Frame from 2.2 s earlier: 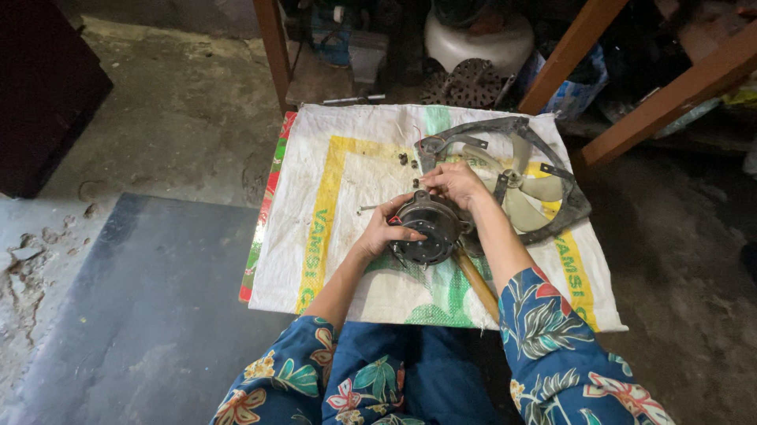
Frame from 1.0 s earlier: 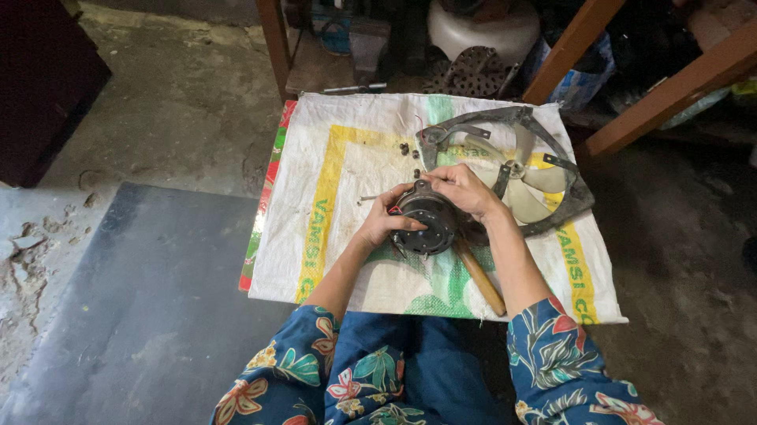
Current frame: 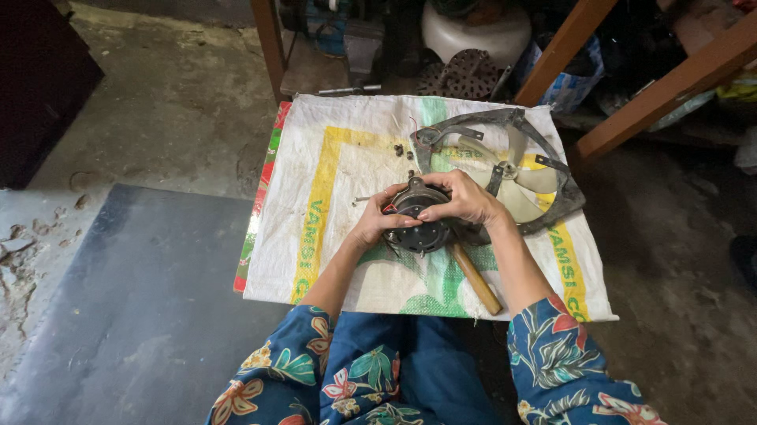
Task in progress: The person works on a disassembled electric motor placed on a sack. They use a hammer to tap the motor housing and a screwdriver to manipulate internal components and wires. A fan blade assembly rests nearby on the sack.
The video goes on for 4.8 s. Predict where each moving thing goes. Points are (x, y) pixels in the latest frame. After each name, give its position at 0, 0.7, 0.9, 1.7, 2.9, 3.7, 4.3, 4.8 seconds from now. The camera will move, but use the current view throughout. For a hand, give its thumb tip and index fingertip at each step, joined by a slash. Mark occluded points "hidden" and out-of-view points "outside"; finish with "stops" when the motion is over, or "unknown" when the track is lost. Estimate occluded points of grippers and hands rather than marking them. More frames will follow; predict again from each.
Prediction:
round black electric motor with red wires: (419, 220) (422, 218) (419, 220) (411, 222) (408, 214) (404, 211) (405, 217) (406, 219)
left hand: (409, 224)/(413, 189) (404, 186)/(406, 174) (407, 187)/(418, 189) (383, 189)/(418, 192) (378, 192)/(413, 193) (398, 219)/(390, 200) (384, 216)/(391, 202) (379, 204)/(388, 208)
right hand: (426, 219)/(413, 188) (405, 237)/(446, 185) (410, 243)/(444, 186) (407, 250)/(421, 182) (392, 228)/(424, 175) (395, 232)/(412, 177) (393, 241)/(408, 179) (395, 237)/(420, 179)

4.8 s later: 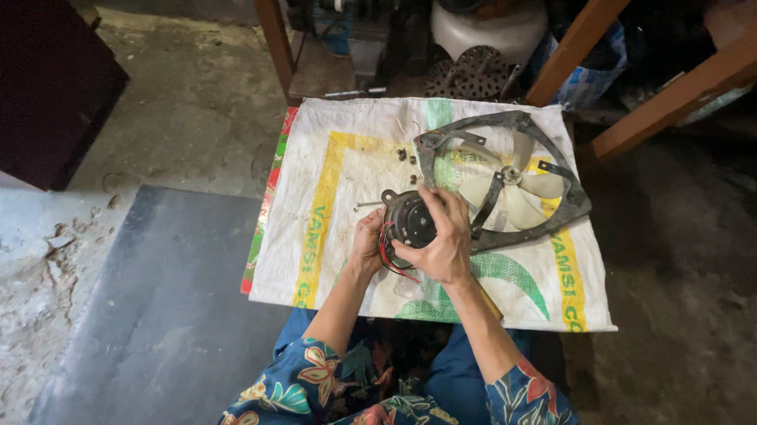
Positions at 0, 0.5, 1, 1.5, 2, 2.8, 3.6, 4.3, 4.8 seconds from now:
left hand: (385, 207)/(394, 210) (386, 207)/(404, 207) (389, 212)/(393, 213) (386, 215)/(393, 211) (389, 218)/(387, 216) (390, 217)/(390, 210) (399, 196)/(408, 192) (381, 214)/(387, 214) (389, 218)/(393, 210)
right hand: (398, 242)/(422, 186) (391, 242)/(415, 188) (394, 241)/(416, 186) (395, 240)/(415, 184) (395, 243)/(413, 185) (400, 239)/(423, 185) (392, 242)/(418, 193) (390, 246)/(414, 195) (379, 246)/(399, 193)

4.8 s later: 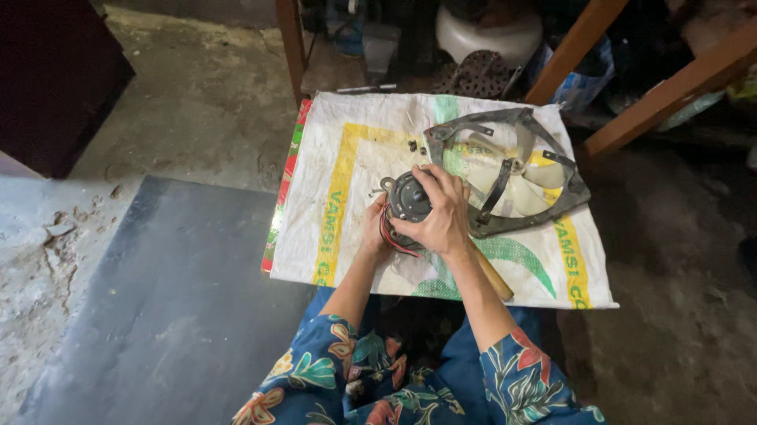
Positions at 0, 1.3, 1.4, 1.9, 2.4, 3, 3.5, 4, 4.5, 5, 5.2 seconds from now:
round black electric motor with red wires: (410, 201) (424, 194) (425, 191) (421, 191) (407, 185) (412, 191) stops
left hand: (399, 202)/(402, 194) (410, 210)/(409, 187) (409, 208)/(412, 191) (402, 204)/(406, 185) (398, 199)/(399, 183) (393, 198)/(395, 183) stops
right hand: (396, 221)/(416, 170) (392, 215)/(449, 169) (394, 214)/(450, 169) (398, 215)/(446, 164) (414, 216)/(448, 159) (417, 223)/(447, 168) (417, 213)/(432, 177) (431, 201)/(435, 180) (423, 214)/(433, 185) (413, 218)/(434, 189) (412, 217)/(433, 189)

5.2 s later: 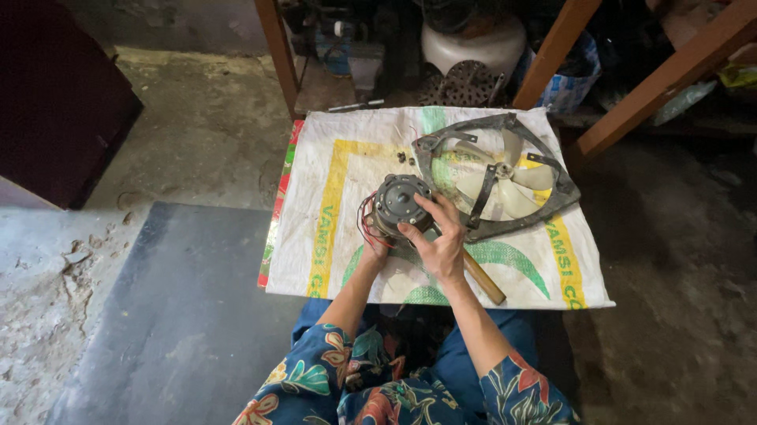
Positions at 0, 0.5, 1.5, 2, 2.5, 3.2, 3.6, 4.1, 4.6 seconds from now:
round black electric motor with red wires: (402, 204) (408, 204) (414, 215) (402, 222) (397, 218) stops
left hand: (384, 210)/(384, 193) (382, 208)/(401, 200) (405, 227)/(401, 200) (380, 224)/(389, 219) (374, 218)/(381, 213) (373, 213)/(387, 202) stops
right hand: (399, 225)/(418, 197) (393, 226)/(425, 206) (443, 183)/(425, 186) (439, 191)/(430, 191) (424, 196)/(419, 192) (440, 190)/(423, 203) (411, 208)/(411, 190) (412, 199)/(410, 196) (435, 189)/(424, 193)

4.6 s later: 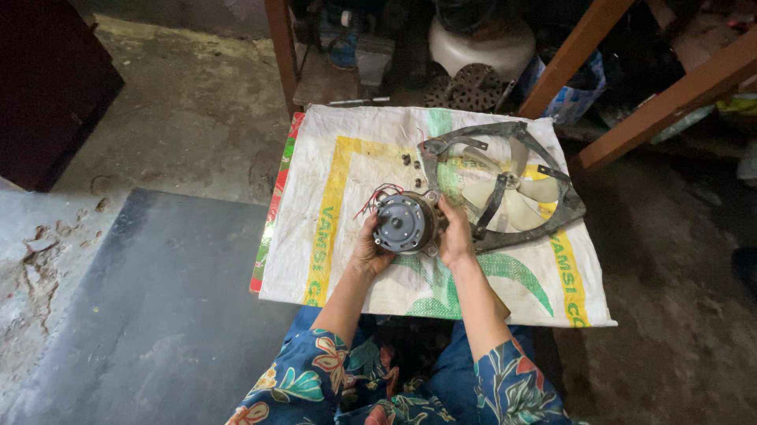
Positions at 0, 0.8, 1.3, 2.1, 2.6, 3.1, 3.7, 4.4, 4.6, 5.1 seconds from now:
left hand: (376, 214)/(392, 208) (370, 211)/(392, 206) (371, 213)/(388, 204) (377, 217)/(396, 211) (395, 231)/(405, 209) (392, 230)/(402, 207) (398, 233)/(405, 209) (397, 233)/(406, 210) (394, 232)/(399, 212) (380, 241)/(394, 214)
right hand: (445, 198)/(432, 202) (433, 207)/(426, 202) (433, 204)/(431, 205) (431, 201)/(424, 200) (443, 195)/(429, 197) (433, 215)/(427, 197) (433, 216)/(424, 200) (446, 215)/(428, 201) (464, 202)/(431, 206) (464, 217)/(434, 208)

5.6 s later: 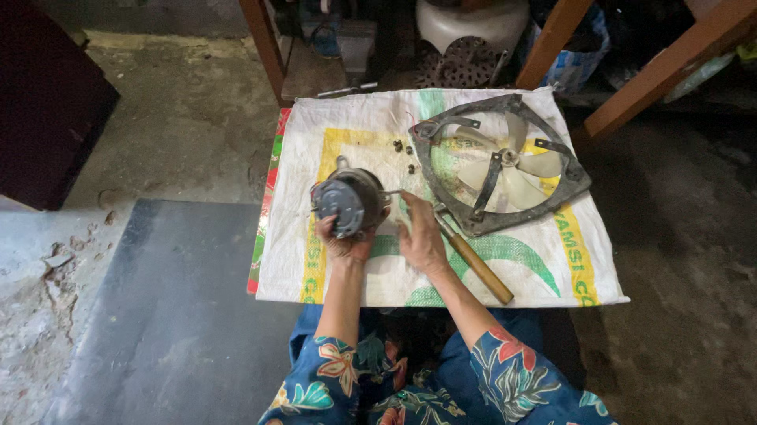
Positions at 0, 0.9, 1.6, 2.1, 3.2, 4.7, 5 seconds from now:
round black electric motor with red wires: (349, 203) (360, 204) (384, 202) (384, 203) (387, 209) stops
left hand: (329, 225)/(336, 197) (339, 216)/(355, 195) (368, 216)/(375, 210) (369, 217)/(374, 207) (371, 227)/(376, 201) stops
right hand: (397, 217)/(404, 195) (385, 237)/(394, 222) (404, 222)/(421, 201) (409, 226)/(425, 199) (438, 209)/(441, 204) (456, 189)/(451, 197) (453, 187)/(452, 196)

